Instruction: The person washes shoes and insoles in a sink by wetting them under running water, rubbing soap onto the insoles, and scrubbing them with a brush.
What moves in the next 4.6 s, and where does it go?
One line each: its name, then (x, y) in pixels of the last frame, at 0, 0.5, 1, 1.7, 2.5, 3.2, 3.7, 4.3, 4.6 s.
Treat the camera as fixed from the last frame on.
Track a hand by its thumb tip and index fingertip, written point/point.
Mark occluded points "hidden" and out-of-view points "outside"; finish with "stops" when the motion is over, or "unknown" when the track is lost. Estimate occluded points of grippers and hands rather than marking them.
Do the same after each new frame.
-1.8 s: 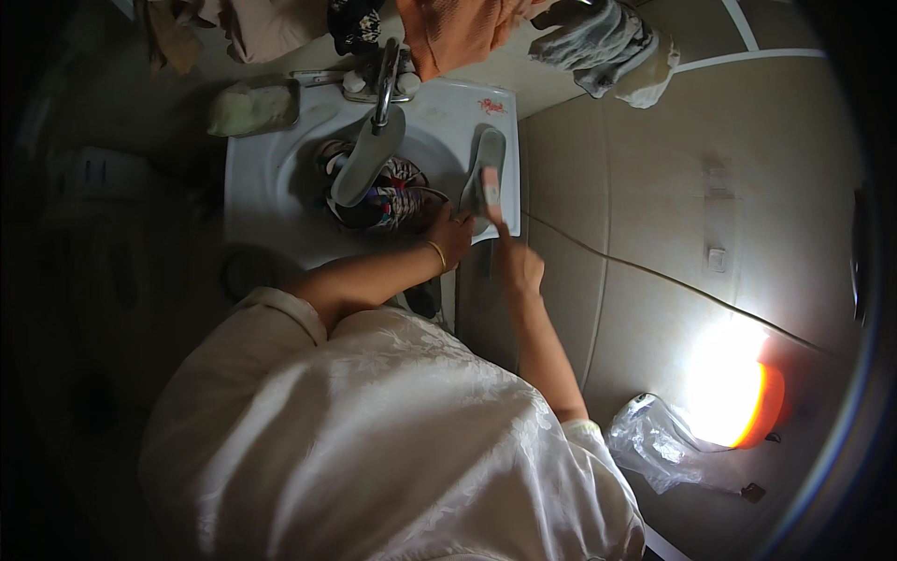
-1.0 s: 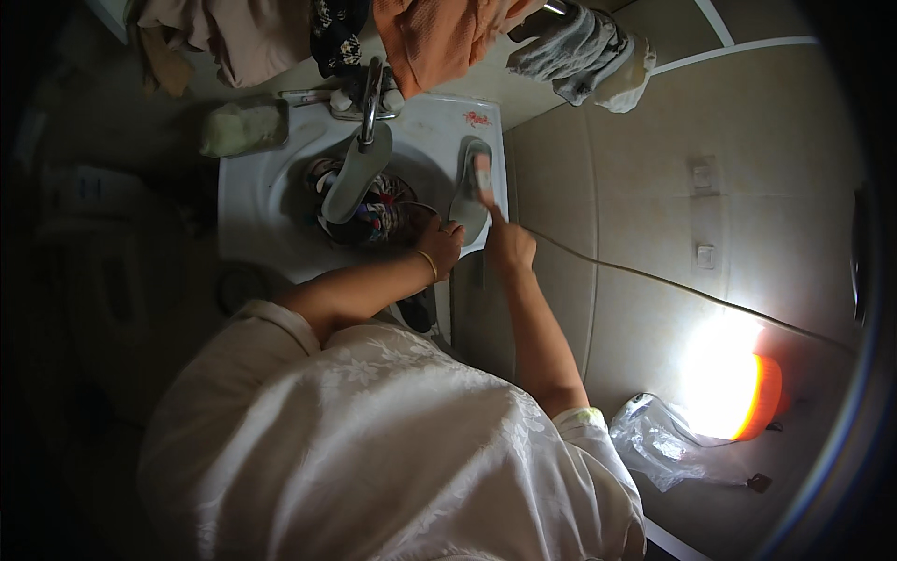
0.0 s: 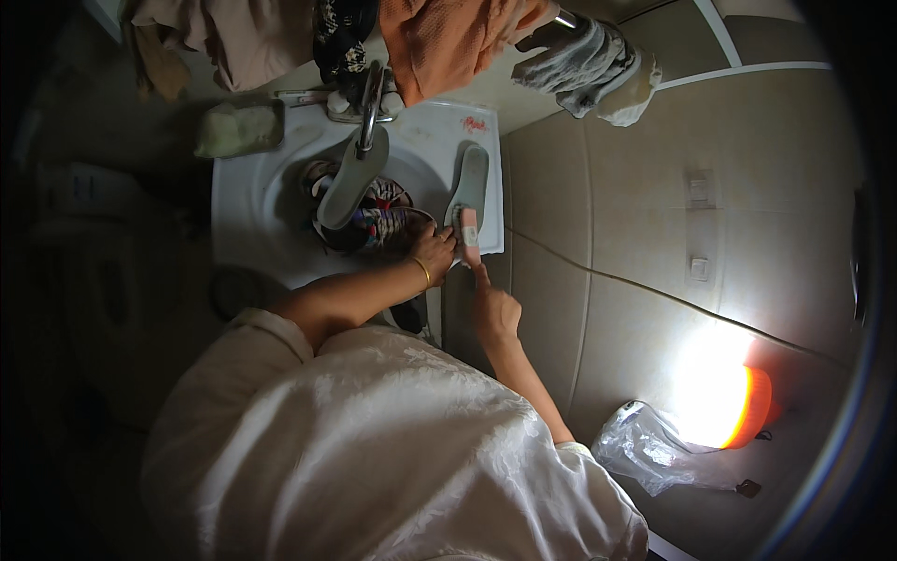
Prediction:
grey insole with blue underside: (469, 192) (468, 191) (472, 197) (470, 191) (460, 186) (381, 245) (255, 225) (258, 224) (254, 231)
pink scrub brush: (474, 257) (482, 230) (495, 194) (471, 251) (476, 223) (430, 268) (252, 237) (246, 209) (249, 227)
left hand: (438, 273)/(450, 239) (439, 273)/(450, 241) (439, 275)/(455, 238) (436, 277)/(449, 242) (456, 209)/(451, 200) (358, 270)/(353, 238) (260, 254)/(245, 224) (263, 257)/(250, 242) (262, 265)/(250, 246)
right hand: (488, 271)/(482, 239) (496, 245)/(496, 214) (500, 223)/(501, 194) (488, 269)/(484, 240) (490, 265)/(490, 242) (465, 293)/(464, 268) (291, 248)/(284, 231) (285, 236)/(275, 209) (279, 218)/(279, 189)

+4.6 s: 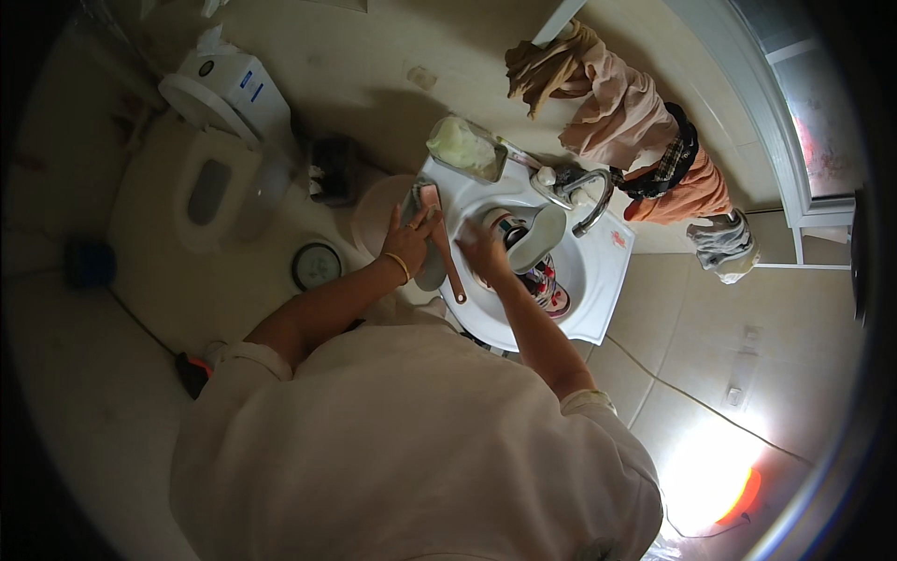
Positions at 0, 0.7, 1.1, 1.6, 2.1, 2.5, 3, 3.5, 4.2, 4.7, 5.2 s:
pink scrub brush: (440, 237) (440, 237) (440, 237) (440, 237) (455, 266) (517, 271) (621, 284) (604, 322) (458, 234) (462, 208) (464, 235)
soap dish with yellowish soap: (467, 149) (501, 183) (594, 265) (614, 248) stops
right hand: (459, 240)/(468, 218) (517, 220)/(521, 219) (589, 297)/(590, 300) (549, 268)/(558, 257) (477, 290)/(468, 266) (534, 293)/(526, 278) (623, 291)/(625, 294) (620, 339)/(609, 332) (475, 261)/(468, 238) (475, 239)/(472, 222) (481, 256)/(475, 238)

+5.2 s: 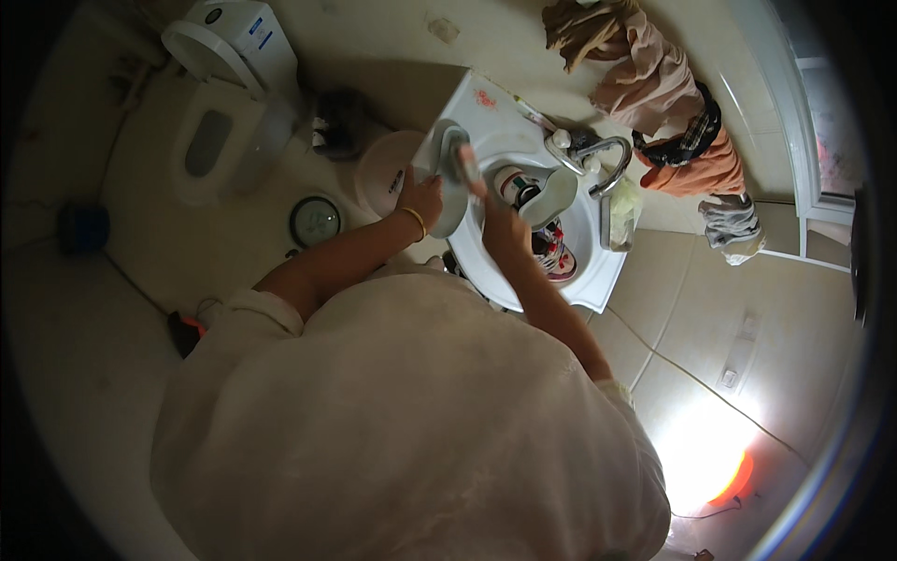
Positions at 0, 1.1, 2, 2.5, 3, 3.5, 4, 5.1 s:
pink scrub brush: (478, 188) (474, 153) (476, 167) (469, 200) (464, 211) stops
left hand: (431, 205)/(435, 189) (445, 228)/(436, 192) (444, 229)/(433, 190) (445, 173)/(438, 159) (453, 128)/(444, 117) stops
right hand: (493, 211)/(488, 193) (487, 185)/(485, 169) (490, 199)/(488, 180) (488, 225)/(486, 201) (482, 247)/(480, 217) stops

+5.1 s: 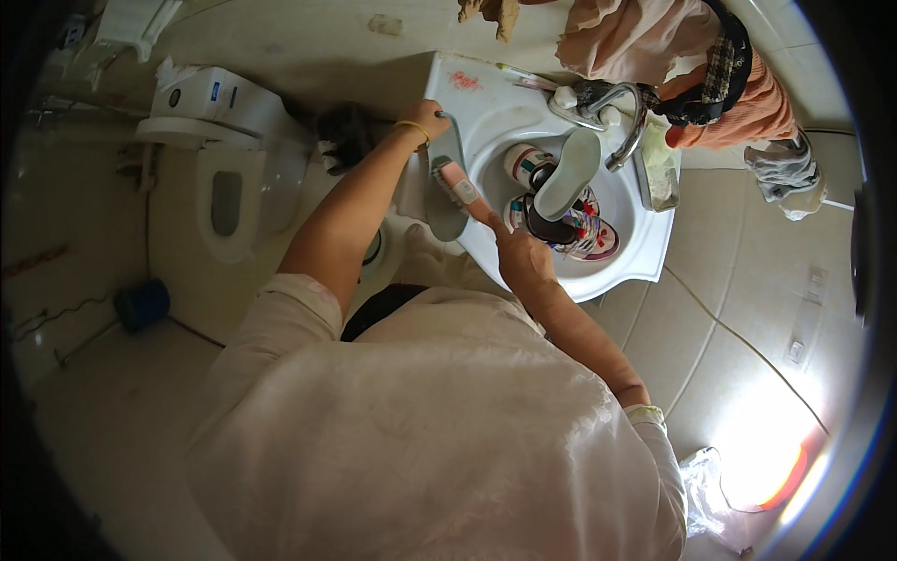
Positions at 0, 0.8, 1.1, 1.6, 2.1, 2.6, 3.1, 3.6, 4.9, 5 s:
pink scrub brush: (478, 209) (477, 208) (475, 182) (487, 218) (512, 208) (472, 184) (477, 141) (464, 173) (620, 222) (665, 227)
left hand: (444, 120)/(438, 112) (454, 206)/(441, 175) (454, 203)/(443, 175) (471, 215)/(451, 177) (441, 193)/(439, 178) (446, 215)/(438, 187) (450, 216)/(440, 188) (445, 218)/(438, 188) (435, 145)/(459, 131) (430, 142)/(460, 126)
right hand: (506, 242)/(497, 211) (503, 228)/(485, 193) (501, 208)/(493, 179) (509, 244)/(505, 220) (531, 239)/(528, 216) (500, 223)/(487, 190) (497, 183)/(489, 155) (489, 203)/(477, 170) (632, 253)/(632, 236) (670, 243)/(668, 239)

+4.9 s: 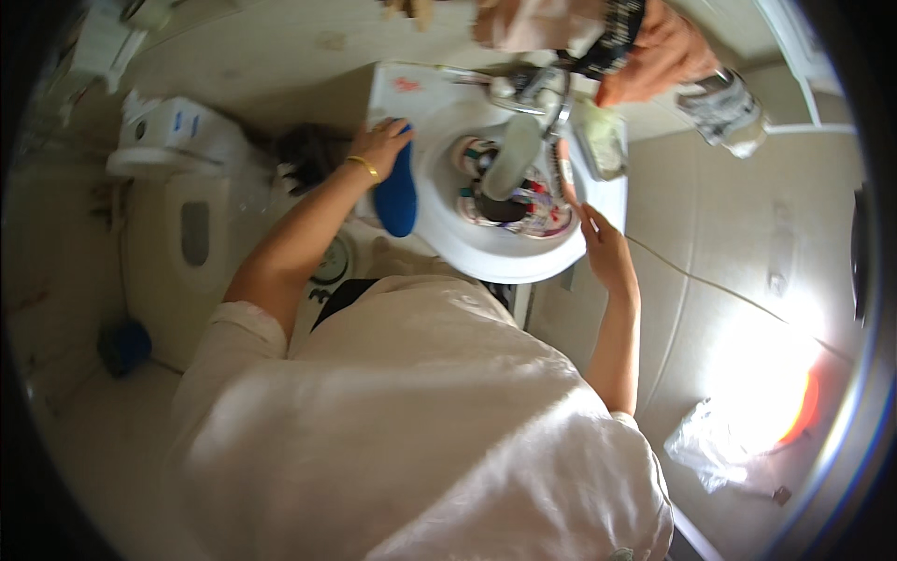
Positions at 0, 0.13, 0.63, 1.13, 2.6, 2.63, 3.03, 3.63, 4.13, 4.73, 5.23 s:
grey insole with blue underside: (395, 182) (393, 180) (407, 164) (394, 172) (402, 169) (403, 166) (404, 167) (401, 161) (402, 158) (404, 163) (404, 154)
pink scrub brush: (570, 194) (618, 195) (621, 183) (601, 230) (420, 171) (417, 188) (424, 221) (443, 155) (418, 177) (447, 128) (431, 227)
left hand: (387, 147)/(408, 131) (383, 145)/(409, 127) (378, 167)/(377, 135) (394, 210)/(363, 190) (399, 216)/(388, 201) (400, 218)/(388, 201) (395, 223)/(387, 198) (394, 210)/(389, 188) (389, 204)/(384, 193) stops
right hand: (586, 221)/(585, 206) (626, 209)/(624, 207) (628, 185)/(627, 192) (617, 246)/(600, 237) (447, 201)/(435, 179) (446, 212)/(433, 189) (450, 232)/(440, 209) (461, 185)/(457, 166) (449, 189)/(437, 173) (463, 159)/(458, 147) (457, 241)/(451, 221)

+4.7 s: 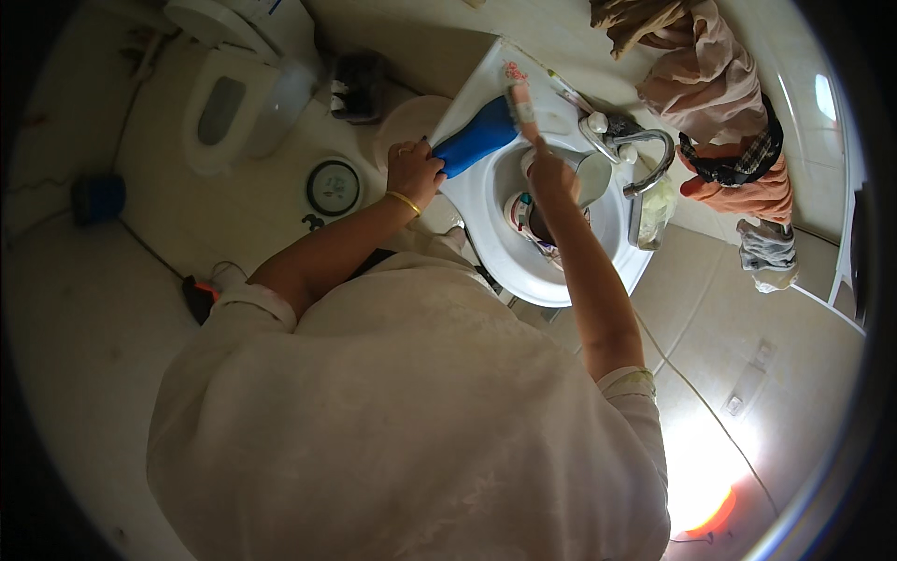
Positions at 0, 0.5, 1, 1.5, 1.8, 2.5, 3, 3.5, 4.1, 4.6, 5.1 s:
grey insole with blue underside: (474, 142) (477, 133) (460, 127) (458, 146) (450, 133) (461, 145) stops
pink scrub brush: (530, 129) (474, 214) (488, 177) (496, 206) (516, 181) (486, 157) (503, 136) (509, 131) (477, 169) (479, 180) (494, 151)
left hand: (440, 173)/(437, 166) (439, 172)/(437, 165) (442, 181)/(447, 174) (437, 119)/(465, 99) (426, 131)/(429, 103) (438, 172)/(443, 146) stops
right hand: (532, 165)/(531, 152) (493, 238)/(494, 216) (498, 204)/(501, 193) (510, 236)/(513, 223) (523, 215)/(528, 200) (502, 190)/(502, 165) (506, 172)/(509, 155) (506, 158)/(511, 143) (500, 190)/(498, 168) (495, 203)/(497, 182) (503, 184)/(508, 163)

